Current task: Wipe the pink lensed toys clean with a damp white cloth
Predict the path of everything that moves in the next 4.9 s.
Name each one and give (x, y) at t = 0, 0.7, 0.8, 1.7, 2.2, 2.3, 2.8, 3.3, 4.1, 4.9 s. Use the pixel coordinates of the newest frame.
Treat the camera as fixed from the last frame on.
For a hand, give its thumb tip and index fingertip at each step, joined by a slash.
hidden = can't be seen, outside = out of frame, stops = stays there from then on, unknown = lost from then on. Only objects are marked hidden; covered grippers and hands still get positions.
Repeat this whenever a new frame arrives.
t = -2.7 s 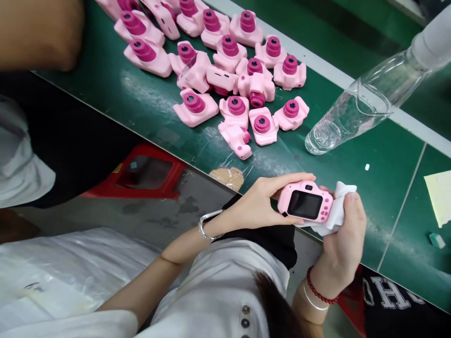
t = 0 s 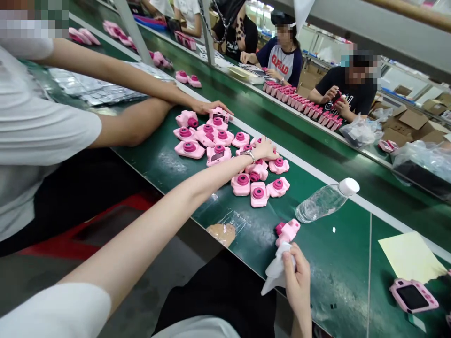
white cloth: (278, 267) (298, 246) (302, 252) (301, 248) (300, 246) (306, 254) (299, 267) (280, 260) (313, 273) (313, 257)
pink toy camera: (288, 231) (288, 231) (288, 231) (287, 265) (279, 263) (278, 256) (265, 252) (266, 241) (288, 238) (286, 245)
pink toy camera: (278, 165) (293, 193) (297, 199) (291, 194) stops
left hand: (282, 161)/(278, 155) (298, 195)/(305, 200) (294, 205)/(309, 204) (280, 284)/(297, 252) (293, 290)/(279, 260) (290, 283)/(273, 259) (264, 247)/(283, 234) (269, 228)/(282, 222) (282, 217)/(300, 233) (281, 233)/(294, 237)
right hand: (284, 251)/(279, 264) (317, 235)/(305, 233) (320, 239)/(312, 238) unknown

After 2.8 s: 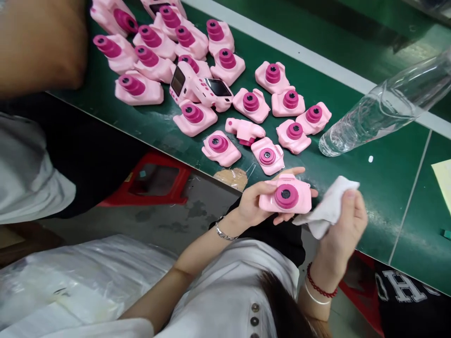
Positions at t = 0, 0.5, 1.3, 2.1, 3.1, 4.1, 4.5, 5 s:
white cloth: (329, 207) (305, 202) (350, 213) (348, 195) (349, 192) (329, 219) (347, 209) (320, 231)
pink toy camera: (285, 196) (285, 185) (317, 179) (315, 187) (296, 194) (313, 218) (312, 220) (307, 214)
left hand: (283, 191)/(305, 172) (286, 167)/(304, 158) (304, 151)/(331, 170) (304, 171)/(323, 175) (291, 172)/(304, 191) (330, 269)/(332, 206) (310, 251)/(327, 171) (309, 243)/(325, 169)
right hand: (346, 190)/(331, 203) (308, 194)/(301, 204) (366, 207)/(355, 208) (362, 185)/(350, 188) (365, 176)/(354, 179) (320, 210)/(319, 212) (357, 184)/(343, 196) (322, 210)/(325, 214)

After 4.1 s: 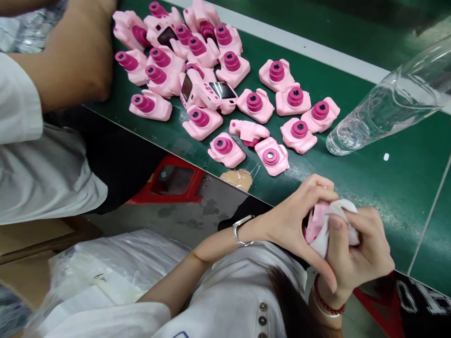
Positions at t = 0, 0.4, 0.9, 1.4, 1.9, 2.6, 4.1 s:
white cloth: (335, 223) (357, 213) (325, 236) (361, 233) (342, 207) (332, 192) (328, 222)
pink toy camera: (317, 222) (316, 223) (311, 217) (303, 213) (325, 193) (313, 194) outside
pink toy camera: (271, 156) (271, 156) (271, 156) (271, 156) (271, 156) (271, 156) (299, 183)
left hand: (336, 280)/(339, 209) (315, 257)/(335, 171) (314, 248)/(332, 168) (306, 250)/(331, 154) (342, 202)/(323, 167) (318, 212)/(322, 179) (320, 197)/(299, 162)
right hand: (326, 213)/(324, 215) (369, 186)/(352, 197) (327, 214)/(330, 218) (379, 217)/(363, 218) (334, 205)/(332, 208) (331, 171)/(331, 178) (338, 203)/(333, 198)

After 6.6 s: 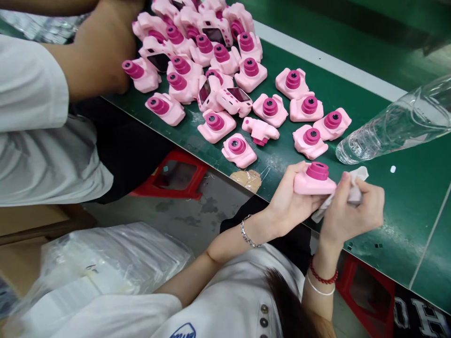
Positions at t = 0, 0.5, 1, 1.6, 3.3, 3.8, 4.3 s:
white cloth: (348, 190) (368, 222) (363, 236) (376, 231) (357, 223) (325, 222) (346, 229)
pink toy camera: (314, 180) (311, 186) (295, 195) (315, 219) (329, 205) (304, 205) (307, 205)
left hand: (307, 164)/(323, 173) (305, 164)/(336, 178) (297, 161)/(316, 198) (317, 240)/(341, 177) (337, 176)/(337, 180) (317, 176)/(336, 185) (322, 176)/(334, 190)
right hand: (339, 174)/(338, 183) (404, 198)/(377, 215) (407, 214)/(374, 224) (418, 222)/(383, 228) (377, 211)/(356, 212) (335, 215)/(330, 215) (364, 218)/(355, 215)

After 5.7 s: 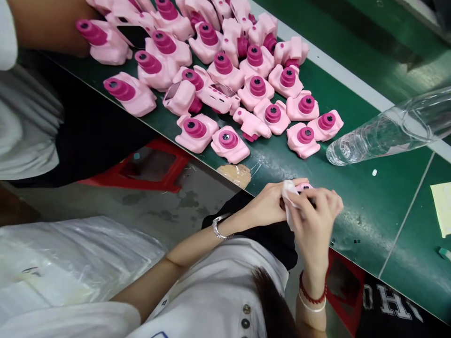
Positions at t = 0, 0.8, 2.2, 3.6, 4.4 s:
white cloth: (290, 201) (327, 222) (393, 252) (299, 187) (292, 196)
pink toy camera: (302, 192) (309, 212) outside hidden hidden
pink toy camera: (303, 140) (303, 140) (313, 212) (304, 187) (310, 177)
left hand: (302, 211)/(310, 184) (316, 237)/(328, 194) (303, 235)/(327, 180) (282, 152)/(313, 165) (297, 159)/(313, 174)
right hand: (297, 202)/(294, 202) (333, 219)/(322, 210) (422, 234)/(400, 227) (298, 199)/(292, 188) (301, 180)/(304, 184)

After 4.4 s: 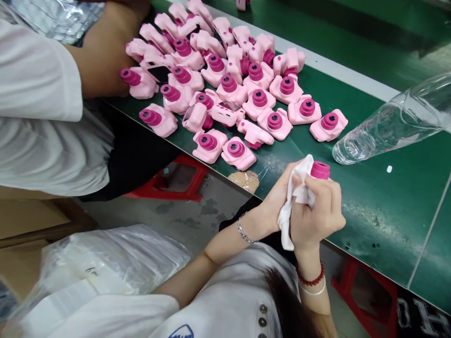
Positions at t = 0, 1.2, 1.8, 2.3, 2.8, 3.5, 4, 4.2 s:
white cloth: (295, 197) hidden (317, 207) (357, 221) (356, 219) (353, 201) (359, 257) (351, 220)
pink toy camera: (314, 178) (302, 196) (304, 209) (312, 190) (314, 191) (307, 198) (310, 188) (315, 191)
left hand: (300, 162)/(315, 175) (294, 177)/(316, 191) (302, 225)/(320, 161) (325, 207)/(325, 173) (315, 166)/(325, 184) (313, 172)/(329, 190) (317, 172)/(316, 163) (319, 171)/(318, 170)

